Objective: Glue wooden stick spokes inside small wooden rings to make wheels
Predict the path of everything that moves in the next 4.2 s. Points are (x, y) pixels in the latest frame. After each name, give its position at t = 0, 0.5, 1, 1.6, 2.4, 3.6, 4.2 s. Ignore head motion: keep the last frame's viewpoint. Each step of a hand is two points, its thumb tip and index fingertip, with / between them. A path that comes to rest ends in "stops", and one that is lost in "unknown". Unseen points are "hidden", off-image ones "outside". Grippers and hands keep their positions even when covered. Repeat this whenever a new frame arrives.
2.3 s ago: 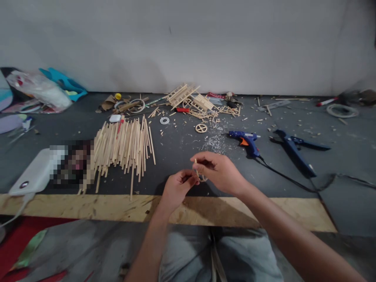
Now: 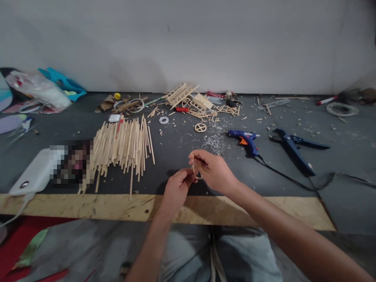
thin wooden spoke stick: (194, 164) (199, 163) (205, 167) (201, 165) (200, 164) (209, 163) (202, 168)
left hand: (194, 174)/(199, 174) (192, 172)/(195, 171) (196, 177)/(198, 177) (196, 180)/(198, 179) (195, 177)/(195, 178) (193, 170)/(190, 166) (191, 169)/(190, 164)
right hand: (195, 162)/(190, 160) (202, 162)/(200, 160) (205, 166)/(205, 162) (201, 164)/(199, 156) (200, 163)/(200, 159) (212, 160)/(212, 161) (205, 169)/(205, 170)

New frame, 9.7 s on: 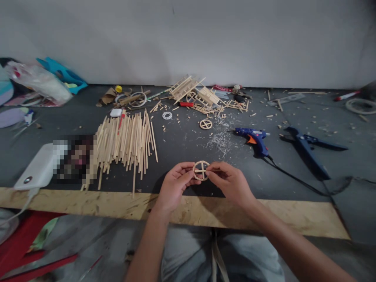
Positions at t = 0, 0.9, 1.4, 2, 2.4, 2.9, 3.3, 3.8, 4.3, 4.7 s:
small wooden ring with one crossbar: (202, 171) (202, 171) (202, 171) (202, 171) (201, 171) (200, 173) (202, 174) (212, 167) stops
left hand: (195, 172)/(195, 166) (197, 173)/(193, 165) (198, 173)/(196, 168) (198, 173)/(196, 169) (199, 175)/(196, 171) (200, 175)/(200, 172) (199, 175)/(201, 175) (196, 174)/(197, 173) stops
right hand: (209, 173)/(206, 173) (209, 174)/(205, 174) (210, 171)/(206, 171) (210, 172)/(205, 172) (210, 172)/(205, 173) (208, 174)/(203, 175) (208, 175)/(205, 174) (261, 148)/(262, 141) (306, 153)/(317, 139) (315, 145)/(317, 137)

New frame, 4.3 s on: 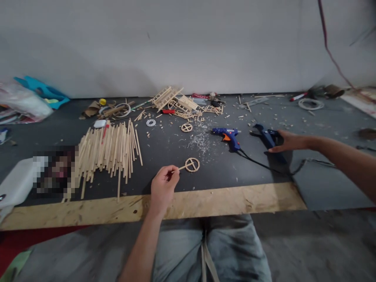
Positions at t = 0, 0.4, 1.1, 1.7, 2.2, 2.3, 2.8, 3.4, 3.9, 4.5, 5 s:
thin wooden spoke stick: (184, 167) (183, 165) (196, 158) (200, 157) (199, 158) (200, 158) (200, 159) (199, 159) (182, 157) (188, 163) (188, 165)
dark blue cutting pliers: (270, 140) (271, 135) (223, 174) (213, 175) (211, 176) (211, 177) (212, 175) (210, 174) (235, 151) (264, 135) (261, 137)
left hand: (177, 172)/(179, 172) (177, 172)/(177, 170) (187, 166)/(191, 164) (188, 168)/(194, 164) (189, 169)/(194, 165) (189, 170)/(195, 167) (193, 169)/(196, 168) (193, 167)/(195, 167) (182, 160)/(183, 159) (187, 166)/(189, 167) (187, 167)/(188, 165)
right hand: (269, 145)/(276, 133) (274, 138)/(276, 131) (228, 186)/(217, 170) (216, 189)/(207, 176) (213, 190)/(205, 179) (213, 191)/(205, 178) (216, 187)/(209, 177) (214, 185)/(218, 192) (238, 163)/(243, 169) (256, 140)/(269, 136) (223, 147)/(222, 144)

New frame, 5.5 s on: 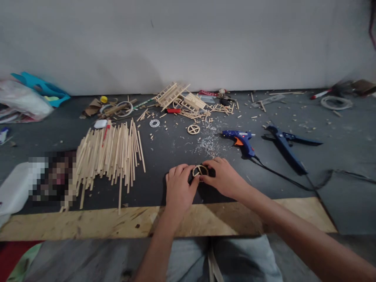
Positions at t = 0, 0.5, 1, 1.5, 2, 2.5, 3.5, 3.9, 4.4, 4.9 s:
left hand: (196, 176)/(195, 168) (195, 179)/(195, 169) (193, 178)/(195, 170) (192, 181)/(196, 171) (192, 180)/(197, 170) (190, 179)/(196, 177) (189, 175)/(188, 170) (190, 175)/(188, 169) (191, 176)/(188, 168) (191, 175)/(186, 167)
right hand: (201, 176)/(202, 169) (203, 175)/(202, 174) (202, 178)/(200, 174) (203, 177)/(206, 182) (206, 179)/(207, 180) (200, 181)/(197, 180) (191, 177)/(192, 176) (192, 175)/(193, 173) (194, 174)/(197, 170) (194, 175)/(197, 172)

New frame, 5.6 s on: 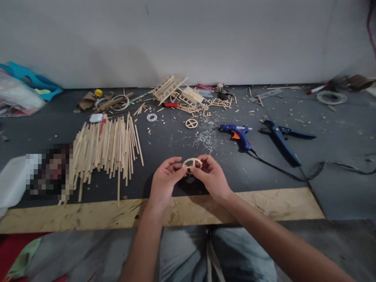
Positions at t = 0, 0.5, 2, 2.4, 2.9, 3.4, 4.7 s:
left hand: (186, 169)/(181, 159) (189, 170)/(185, 161) (185, 164)/(187, 165) (187, 165)/(184, 161) (185, 165)/(185, 162) (187, 166)/(189, 162) (188, 168)/(185, 157)
right hand: (192, 168)/(197, 165) (192, 167)/(194, 163) (191, 164)/(190, 167) (190, 164)/(189, 169) (188, 167)/(189, 169) (189, 168)/(193, 172) (190, 163)/(188, 167)

